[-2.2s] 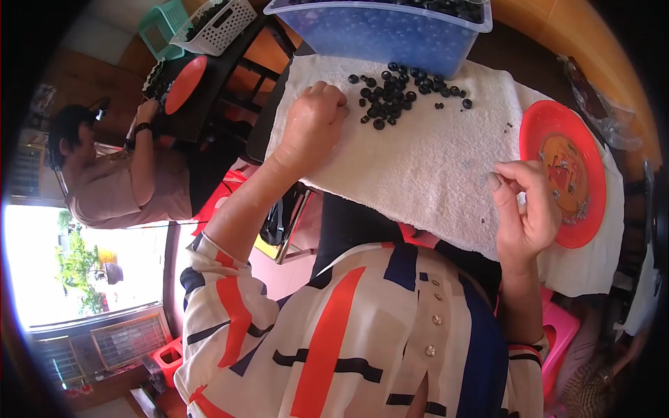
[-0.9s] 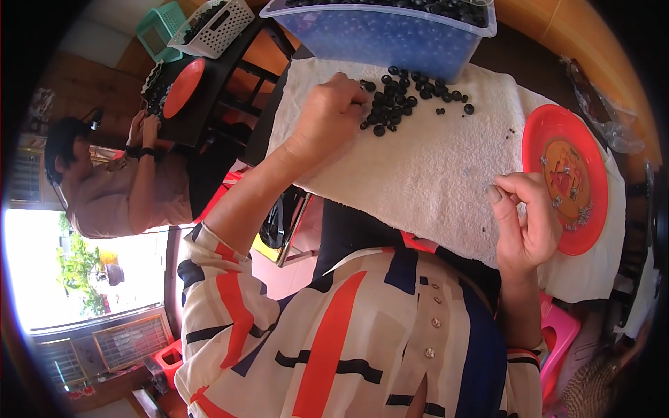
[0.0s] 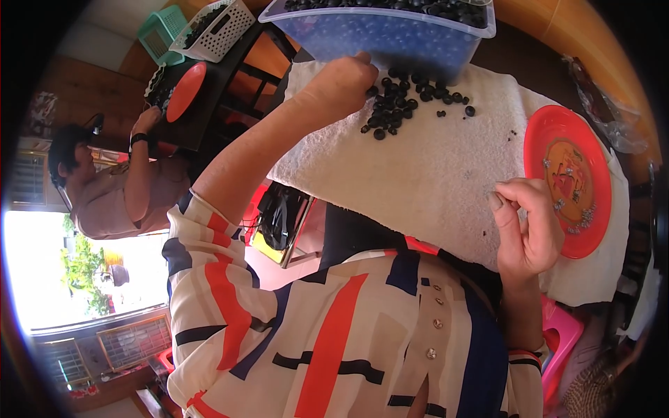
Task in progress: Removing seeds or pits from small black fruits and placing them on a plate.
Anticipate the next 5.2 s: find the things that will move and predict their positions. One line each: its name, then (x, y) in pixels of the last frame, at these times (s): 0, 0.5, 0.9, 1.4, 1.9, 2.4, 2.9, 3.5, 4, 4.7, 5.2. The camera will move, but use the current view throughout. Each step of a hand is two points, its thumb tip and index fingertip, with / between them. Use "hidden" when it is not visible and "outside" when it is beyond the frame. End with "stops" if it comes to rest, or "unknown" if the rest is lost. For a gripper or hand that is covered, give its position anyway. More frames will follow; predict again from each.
small round black piece: hidden hidden hidden (359, 100) (359, 100) (357, 94) (400, 111) (470, 149) (480, 154) (490, 169) (478, 168)
left hand: (357, 84)/(368, 82) (362, 89)/(372, 83) (364, 74)/(366, 68) (187, 78)/(184, 76) (246, 68)/(243, 64) (350, 98)/(351, 89) (354, 89)/(359, 81) (451, 139)/(475, 143) (464, 145)/(481, 149) (476, 164)/(488, 161) (461, 160)/(478, 159)
right hand: (498, 194)/(505, 185) (497, 194)/(501, 185) (501, 193)/(505, 181) (507, 186)/(512, 173) (513, 186)/(519, 175) (504, 184)/(499, 173) (477, 182)/(476, 180) (485, 163)/(488, 158) (496, 164)/(497, 160) (503, 167)/(504, 164) (486, 178)/(485, 162)

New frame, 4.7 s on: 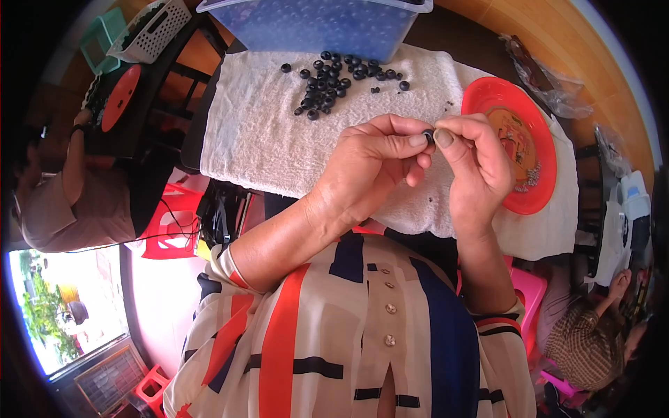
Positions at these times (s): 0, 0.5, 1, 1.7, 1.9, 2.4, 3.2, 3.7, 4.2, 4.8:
small round black piece: (429, 137) (416, 136) (413, 141) (401, 137) (403, 139) (398, 141) (380, 142) (403, 142) (397, 145) (394, 147)
left hand: (414, 132)/(426, 129) (398, 129)/(416, 128) (401, 137)/(416, 136) (391, 138)/(403, 131) (391, 138)/(404, 131) (386, 142)/(400, 135) (372, 145)/(385, 132) (396, 143)/(412, 134) (390, 147)/(405, 135) (386, 150)/(400, 136)
right hand: (442, 132)/(443, 128) (426, 143)/(424, 127) (425, 146)/(419, 131) (392, 90)/(382, 82) (376, 81)/(369, 79) (373, 87)/(369, 87) (411, 148)/(424, 135) (414, 153)/(437, 143) (407, 159)/(435, 153) (408, 163)/(439, 158)

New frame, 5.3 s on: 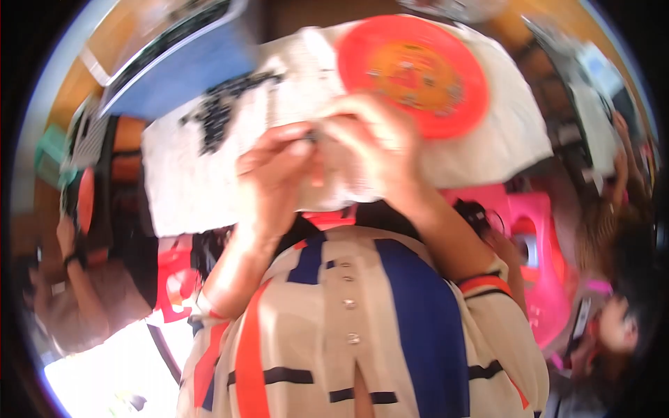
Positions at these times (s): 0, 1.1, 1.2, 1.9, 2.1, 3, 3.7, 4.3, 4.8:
small round black piece: (311, 136) (293, 135) (294, 135) (298, 134) (306, 137) (303, 142) hidden hidden hidden
small round black piece: (278, 78) (278, 78) (278, 78) (278, 78) (278, 78) (278, 78) (278, 78) (278, 78) (275, 92)
left hand: (300, 144)/(307, 127) (283, 140)/(292, 132) (283, 140)/(292, 132) (287, 137)/(293, 128) (294, 138)/(301, 131) (293, 141)/(299, 136) (301, 137)/(306, 137) (164, 63)/(160, 54) (278, 86)/(280, 78)
right hand: (330, 125)/(327, 117) (300, 128)/(291, 120) (301, 127)/(290, 119) (309, 143)/(288, 121) (313, 139)/(296, 119) (309, 147)/(294, 132) (304, 142)/(294, 122) (395, 89)/(393, 84) (354, 109)/(338, 106)

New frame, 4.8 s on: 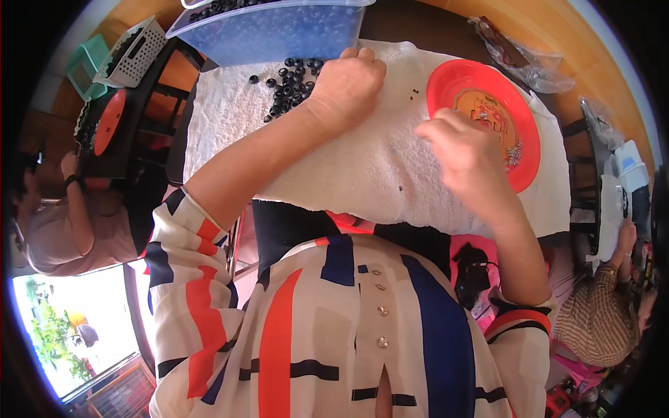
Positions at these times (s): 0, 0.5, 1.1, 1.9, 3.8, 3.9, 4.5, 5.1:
small round black piece: (367, 92) (367, 106) (383, 128) (381, 145) (351, 153) (351, 152) (360, 142) (365, 141)
left hand: (365, 85)/(369, 79) (358, 95)/(371, 99) (368, 120)/(384, 120) (373, 145)/(383, 141) (344, 156)/(354, 147) (343, 153)/(354, 144) (352, 142)/(361, 136) (357, 142)/(367, 136)
right hand: (438, 141)/(428, 133) (404, 154)/(402, 149) (405, 129)/(399, 117) (403, 106)/(392, 97) (385, 123)/(380, 123) (386, 128)/(379, 127) (382, 131)/(370, 125) (390, 146)/(377, 132)

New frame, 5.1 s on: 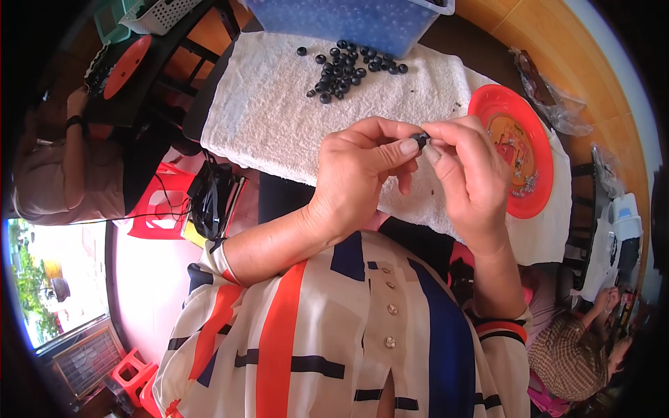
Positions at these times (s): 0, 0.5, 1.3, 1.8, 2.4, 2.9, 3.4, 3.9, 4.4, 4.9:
small round black piece: (419, 140) (434, 151) (428, 159) (437, 159) hidden hidden hidden hidden hidden hidden
tiny silver metal piece: hidden hidden hidden hidden hidden hidden hidden hidden (489, 151) (454, 155)
left hand: (408, 139)/(415, 136) (422, 149)/(427, 144) (423, 160)/(424, 153) (424, 154)/(429, 154) outside (311, 5)/outside (354, 75)/(348, 65) (388, 100)/(397, 93) (419, 143)/(429, 136) (444, 155)/(446, 156)
right hand: (439, 150)/(435, 134) (433, 152)/(441, 135) (447, 164)/(442, 146) (436, 161)/(445, 146) (483, 152)/(485, 132) (503, 163)/(501, 150) (514, 162)/(516, 154) (507, 152)/(507, 147) (493, 155)/(494, 147) (467, 161)/(467, 152)

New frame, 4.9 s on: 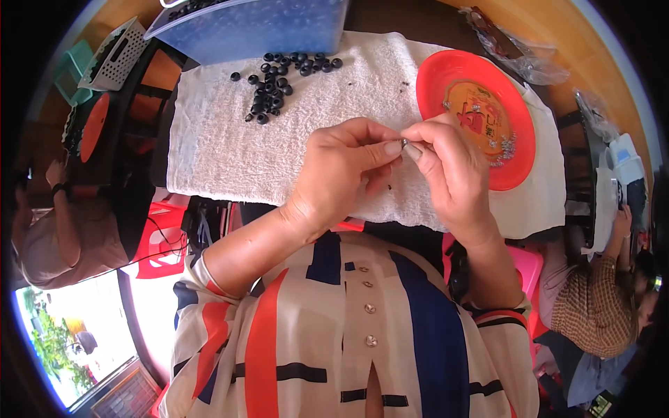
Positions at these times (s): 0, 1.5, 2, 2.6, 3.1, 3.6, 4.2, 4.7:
tiny silver metal piece: (403, 142) (378, 137) (390, 124) (386, 129) (385, 126) (389, 122) stops
left hand: (394, 144)/(398, 144) (367, 133)/(368, 141) (367, 122)/(367, 134) (376, 135)/(379, 123) (375, 120)/(377, 133) (377, 111)/(380, 131) (380, 121)/(375, 118) (382, 123)/(378, 126)
right hand: (419, 146)/(415, 135) (391, 144)/(386, 134) (398, 130)/(397, 123) (399, 139)/(396, 129) (403, 137)/(394, 122) (400, 130)/(397, 120) (397, 118)/(389, 129) (398, 126)/(397, 122)

